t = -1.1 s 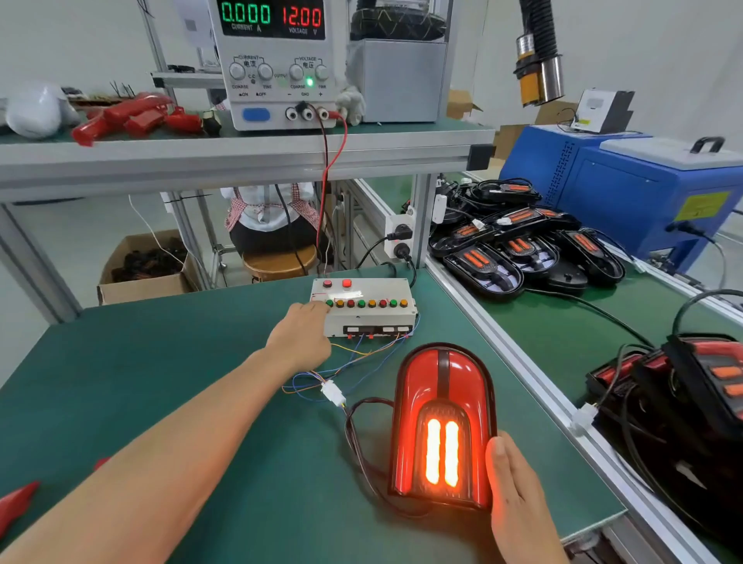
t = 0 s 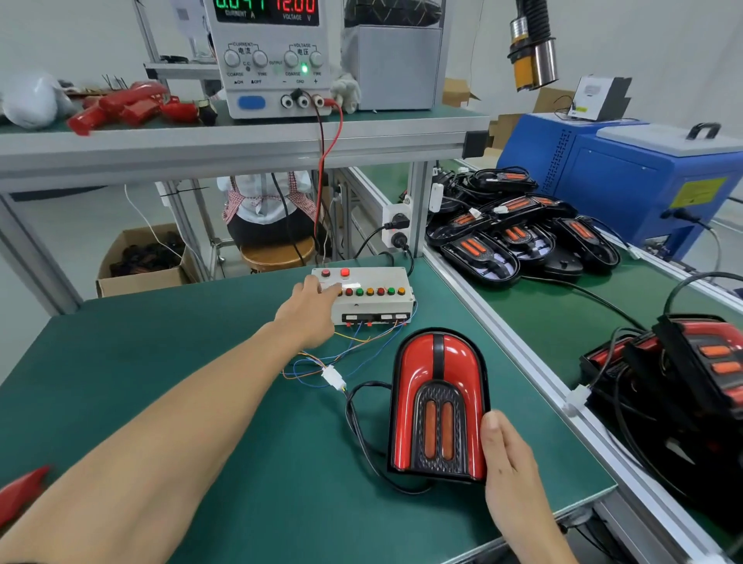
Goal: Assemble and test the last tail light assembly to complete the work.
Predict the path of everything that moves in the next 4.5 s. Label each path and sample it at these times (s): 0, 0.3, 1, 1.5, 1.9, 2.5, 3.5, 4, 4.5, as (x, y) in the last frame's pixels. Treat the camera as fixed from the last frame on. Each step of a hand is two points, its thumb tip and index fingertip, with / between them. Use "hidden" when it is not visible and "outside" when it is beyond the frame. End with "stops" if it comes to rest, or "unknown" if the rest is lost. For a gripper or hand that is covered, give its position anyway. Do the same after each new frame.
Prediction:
red tail light with black cable: (438, 405) (439, 404) (439, 404) (440, 403) (440, 404) (443, 411) (451, 418) stops
white test connector with colored wires: (332, 376) (332, 376) (332, 376) (332, 376) (332, 376) (332, 376) (334, 385) (314, 398) (324, 417)
left hand: (318, 319)/(336, 287) (322, 316)/(341, 286) (346, 311)/(366, 284) (379, 314)/(395, 287) (375, 312)/(391, 286) (360, 295)/(366, 296) (341, 387)/(331, 378) (309, 391)/(313, 388) (371, 439)/(345, 469)
right hand: (486, 414)/(471, 450) (488, 417)/(472, 450) (487, 415)/(468, 446) (489, 418)/(469, 446) (489, 416)/(471, 448) (483, 406)/(452, 427) (330, 387)/(352, 393) (341, 410)/(367, 414) (476, 442)/(487, 446)

